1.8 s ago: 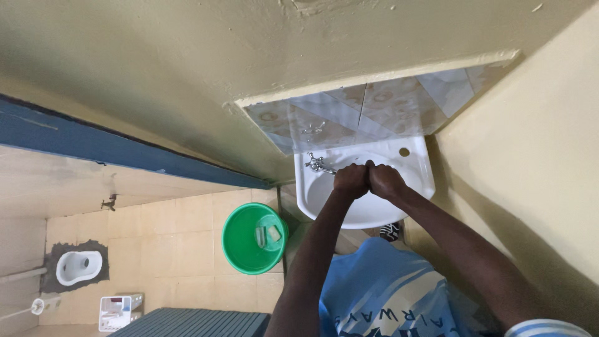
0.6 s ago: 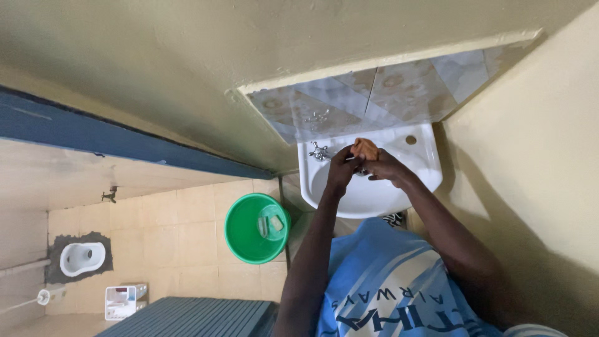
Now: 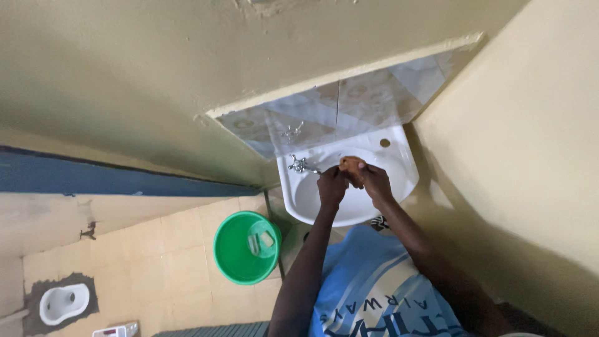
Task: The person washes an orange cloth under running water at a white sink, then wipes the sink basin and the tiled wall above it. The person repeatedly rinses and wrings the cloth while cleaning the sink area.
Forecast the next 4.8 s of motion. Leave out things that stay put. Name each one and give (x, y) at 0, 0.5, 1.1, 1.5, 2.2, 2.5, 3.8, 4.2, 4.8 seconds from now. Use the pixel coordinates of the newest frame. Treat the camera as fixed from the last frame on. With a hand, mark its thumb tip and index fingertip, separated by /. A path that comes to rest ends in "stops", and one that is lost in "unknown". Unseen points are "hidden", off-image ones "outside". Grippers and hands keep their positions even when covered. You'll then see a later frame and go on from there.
orange cloth: (352, 168) (350, 166) (358, 179) (358, 175) (338, 176) (339, 168) (261, 153) (306, 101) (245, 148)
left hand: (341, 168)/(344, 166) (351, 169)/(351, 176) (341, 185)/(342, 173) (328, 181)/(328, 156) (328, 172)/(322, 152) (304, 169)/(301, 154) (259, 168)/(266, 145) (321, 114)/(313, 91) (257, 138)/(241, 143)
right hand: (359, 161)/(354, 169) (357, 163)/(351, 165) (374, 177)/(380, 165) (381, 174)/(384, 165) (346, 178)/(349, 163) (359, 182)/(367, 178) (294, 176)/(280, 149) (358, 102)/(360, 89) (365, 94)/(365, 87)

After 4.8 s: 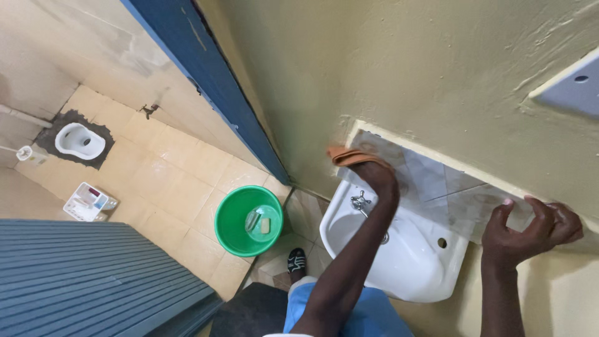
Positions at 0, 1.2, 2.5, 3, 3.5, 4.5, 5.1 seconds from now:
orange cloth: (354, 157) outside (391, 178) (365, 178) (347, 174) (568, 238) (418, 186)
left hand: (372, 158)/(354, 150) (555, 249)/outside (399, 177)/(378, 176) (366, 178)/(357, 179) (366, 172)/(342, 173) (536, 243)/(582, 245) (406, 204)/(422, 197)
right hand: (516, 214)/(524, 210) outside (544, 234)/outside (521, 240)/(593, 246) (515, 253)/(583, 247) (527, 282)/(553, 276) (478, 270)/(469, 256)

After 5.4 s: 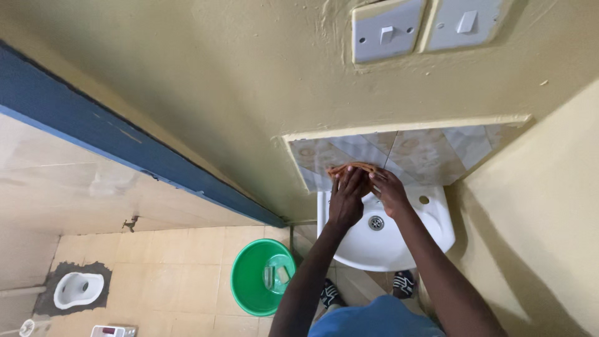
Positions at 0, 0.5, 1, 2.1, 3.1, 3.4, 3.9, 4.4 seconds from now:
orange cloth: (354, 171) (349, 201) (356, 205) (348, 140) (344, 190) (350, 197) (407, 184) (429, 184)
left hand: (355, 199)/(366, 176) (336, 205)/(353, 201) (354, 211)/(356, 194) (376, 142)/(358, 125) (367, 191)/(345, 191) (375, 201)/(360, 191) (415, 197)/(425, 187) (433, 194)/(444, 187)
right hand: (372, 175)/(372, 171) (349, 221)/(348, 211) (354, 208)/(350, 174) (376, 126)/(380, 120) (429, 224)/(432, 215) (422, 236)/(439, 220) (422, 229)/(440, 211) (422, 222)/(441, 207)

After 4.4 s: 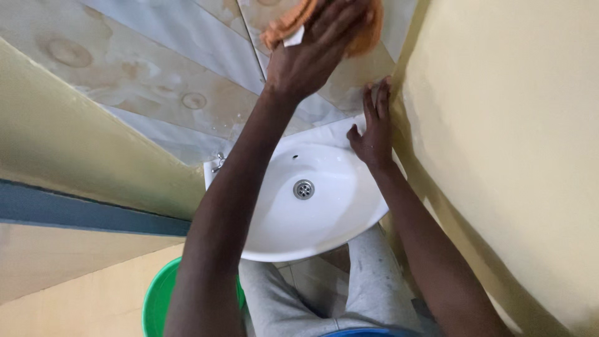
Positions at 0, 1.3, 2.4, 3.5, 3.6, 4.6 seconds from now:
orange cloth: (326, 21) (170, 118) (167, 128) (256, 119) (230, 133) (348, 128)
left hand: (340, 44)/(351, 15) (194, 104)/(150, 119) (161, 106)/(150, 149) (222, 121)/(240, 141) (217, 126)/(230, 149) (320, 132)/(335, 111)
right hand: (354, 127)/(370, 83) (349, 121)/(379, 79) (341, 116)/(377, 81) (348, 120)/(371, 82) (345, 119)/(371, 82) (402, 106)/(396, 92)

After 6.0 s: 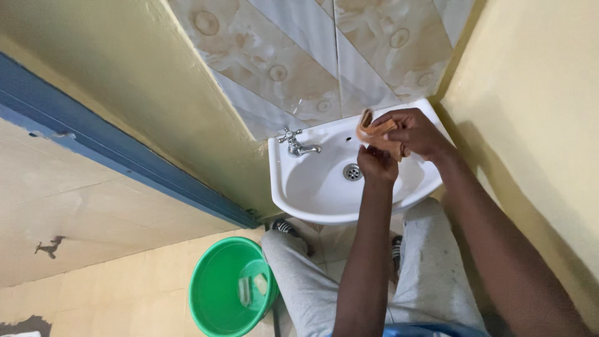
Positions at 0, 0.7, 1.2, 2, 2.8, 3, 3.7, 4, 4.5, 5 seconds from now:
orange cloth: (381, 135) (375, 156) (359, 138) (416, 77) (352, 99) (345, 108) (341, 116) (329, 131) (337, 147) (319, 171)
left hand: (365, 145)/(376, 136) (361, 153)/(378, 148) (341, 139)/(349, 127) (425, 99)/(447, 68) (373, 137)/(381, 94) (369, 139)/(374, 99) (358, 134)/(358, 108) (342, 139)/(335, 128) (312, 139)/(308, 132) (275, 139)/(280, 148)
right hand: (386, 138)/(374, 125) (398, 158)/(390, 156) (403, 153)/(395, 133) (441, 105)/(439, 98) (431, 108)/(430, 105) (429, 109)/(427, 104) (371, 129)/(361, 106) (357, 141)/(349, 120) (346, 138)/(346, 139) (310, 149)/(306, 142)

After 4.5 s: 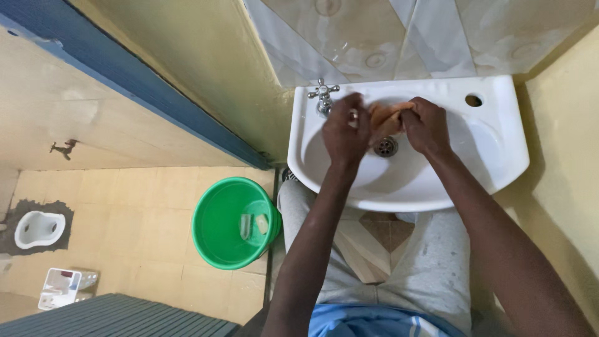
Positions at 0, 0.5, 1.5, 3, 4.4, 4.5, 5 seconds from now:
orange cloth: (386, 119) (357, 146) (357, 146) (375, 147) (382, 138) (375, 141) (365, 151)
left hand: (362, 107)/(358, 96) (316, 96)/(318, 107) (337, 100)/(336, 119) (356, 130)/(355, 131) (358, 136)/(359, 135) (362, 132)/(367, 132) (357, 120)/(366, 129)
right hand: (400, 112)/(400, 113) (354, 118)/(351, 106) (362, 124)/(361, 118) (381, 120)/(380, 127) (395, 117)/(393, 114) (381, 133)/(376, 123) (367, 126)/(359, 133)

